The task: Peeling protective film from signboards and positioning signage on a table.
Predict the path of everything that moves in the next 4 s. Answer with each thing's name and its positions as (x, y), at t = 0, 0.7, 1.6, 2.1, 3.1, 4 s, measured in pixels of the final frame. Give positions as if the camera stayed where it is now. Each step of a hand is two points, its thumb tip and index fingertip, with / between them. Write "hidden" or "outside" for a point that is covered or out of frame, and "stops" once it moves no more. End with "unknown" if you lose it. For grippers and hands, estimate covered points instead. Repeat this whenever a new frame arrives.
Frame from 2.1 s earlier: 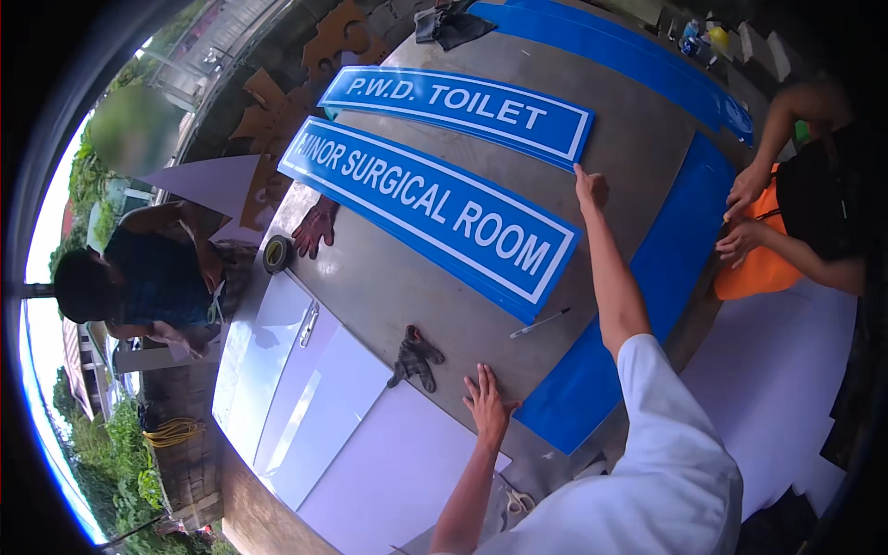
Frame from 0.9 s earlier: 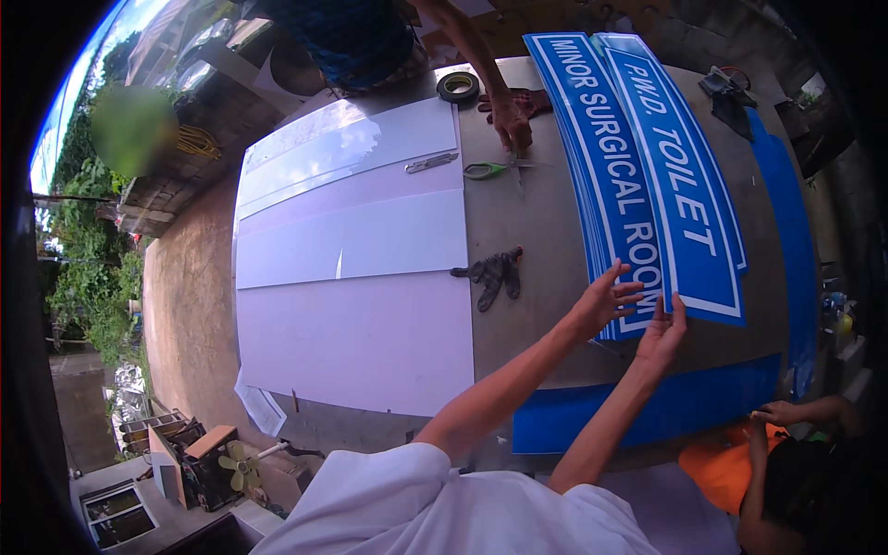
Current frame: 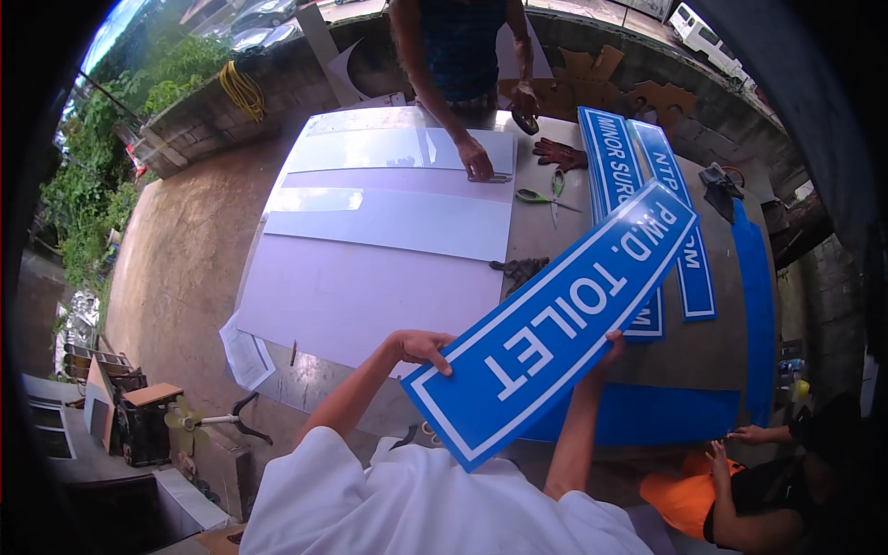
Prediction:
blue P.W.D. TOILET sign with brown paper backing: (562, 316) (463, 350) (386, 330) (387, 317) (377, 306) (383, 301)
yellow pencil: (293, 352) (293, 352) (293, 352) (293, 352) (293, 352) (305, 382)
left hand: (451, 376)/(469, 358) (297, 394)/(308, 375) (257, 322)/(258, 314) (266, 306)/(265, 313) (293, 332)/(285, 318) (317, 390)/(315, 374)
right hand: (612, 330)/(595, 307) (430, 384)/(438, 370) (327, 303)/(358, 321) (338, 314)/(366, 317) (399, 454)/(407, 456) (347, 432)/(356, 409)

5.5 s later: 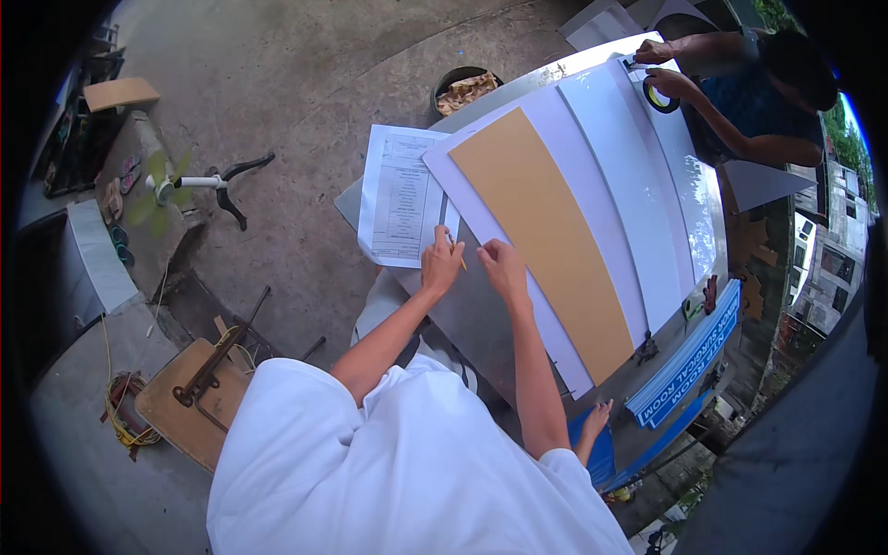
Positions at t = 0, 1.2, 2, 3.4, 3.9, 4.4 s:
yellow pencil: (451, 243) (476, 242) stops
left hand: (460, 247)/(446, 234) (443, 183)/(446, 165) (445, 187)/(449, 168) (446, 181)/(451, 164) (457, 183)/(466, 164) (449, 177)/(453, 155)
right hand: (481, 250)/(486, 249) (451, 173)/(477, 172) (455, 175)/(478, 174) (469, 161)/(483, 167) (466, 166)/(471, 172) (514, 203)/(512, 215)

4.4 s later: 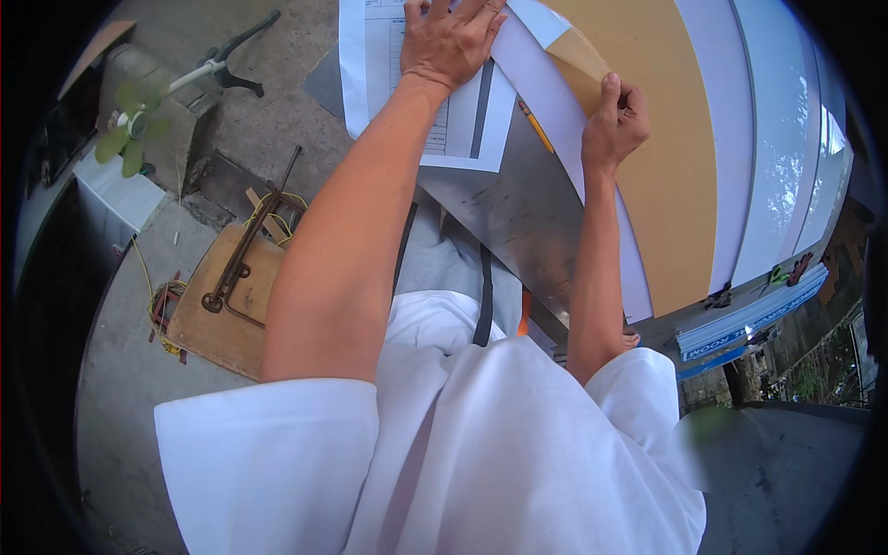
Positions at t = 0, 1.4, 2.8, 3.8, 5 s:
small scrap of brown backing paper: (580, 62) (639, 295) outside hidden hidden
long curled strip of brown backing paper: hidden hidden (601, 147) (597, 142) (595, 128)
left hand: (497, 18)/outside outside outside (511, 2)/outside (588, 91)/(580, 40)
right hand: (611, 75)/(604, 91) (654, 305)/(645, 298) (579, 114)/(614, 124) (575, 114)/(627, 126) (599, 137)/(596, 158)

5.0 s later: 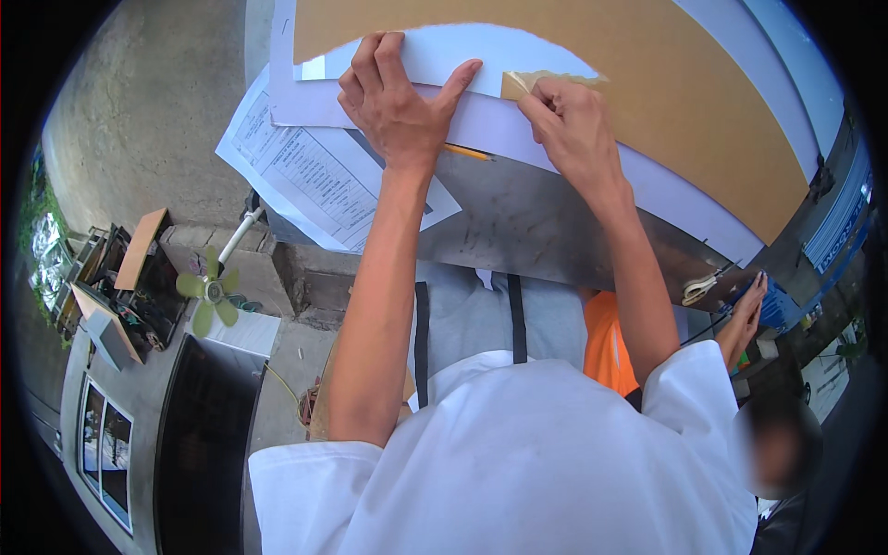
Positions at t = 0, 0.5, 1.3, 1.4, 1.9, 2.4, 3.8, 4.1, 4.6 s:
long curled strip of brown backing paper: (534, 86) (606, 108) (583, 96) (591, 107) (717, 179) (727, 182) (724, 159) (726, 166) (751, 198)
left hand: (473, 63)/(405, 34) (471, 65)/(401, 36) (573, 59)/(563, 7) (577, 62)/(564, 6) (584, 66)/(565, 12) (569, 55)/(552, 4) (685, 144)/(693, 110) unknown
right hand: (525, 99)/(547, 121) (703, 139)/(698, 161) (583, 96)/(590, 112) (605, 105)/(610, 125) (771, 221)/(768, 231) (801, 226)/(797, 223) (708, 171)/(706, 182) (763, 199)/(760, 201) (796, 230)/(799, 244)

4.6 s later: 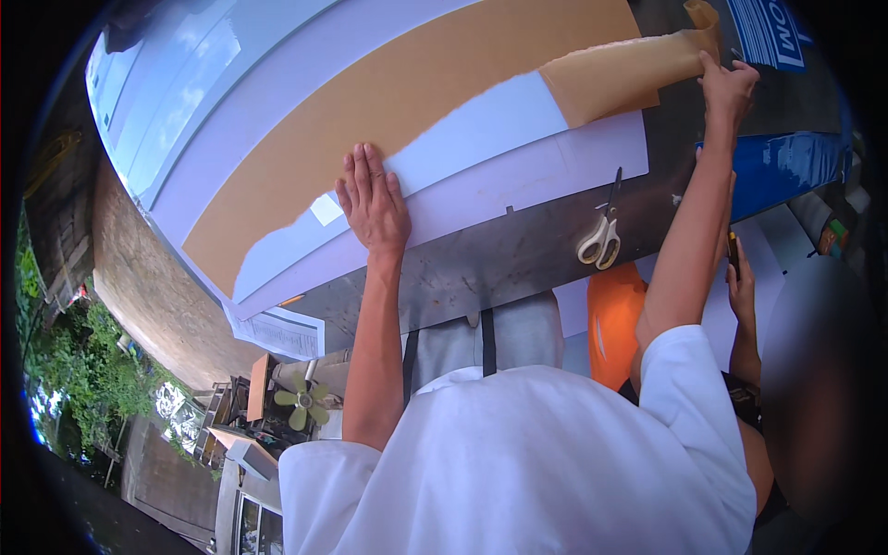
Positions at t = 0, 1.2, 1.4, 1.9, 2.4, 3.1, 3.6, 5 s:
blue P.W.D. TOILET sign with brown paper backing: (388, 118) (388, 118) (388, 118) (388, 118) (388, 118) (379, 138) (376, 144) (274, 195)
long curled strip of brown backing paper: (631, 69) (590, 102) (620, 99) (661, 84) (547, 141) (382, 250) (476, 210) (193, 211)
left hand: (389, 173)/(367, 144) (475, 152)/(432, 115) (475, 150)/(433, 114) unknown
right hand: (697, 46)/(726, 58) (540, 126)/(539, 115) (624, 90)/(630, 83) (714, 63)/(717, 60) unknown

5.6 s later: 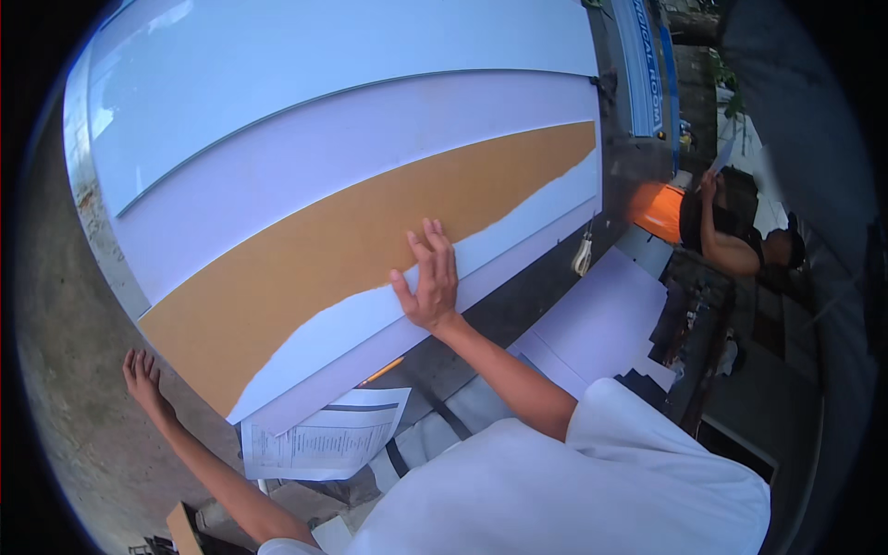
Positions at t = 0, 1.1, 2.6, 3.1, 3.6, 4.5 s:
blue P.W.D. TOILET sign with brown paper backing: (382, 264) (549, 182) stops
left hand: (137, 355)/(133, 347) (583, 141)/(571, 115) (581, 147)/(577, 120) stops
right hand: (395, 271)/(415, 232) (555, 190)/(569, 183) stops

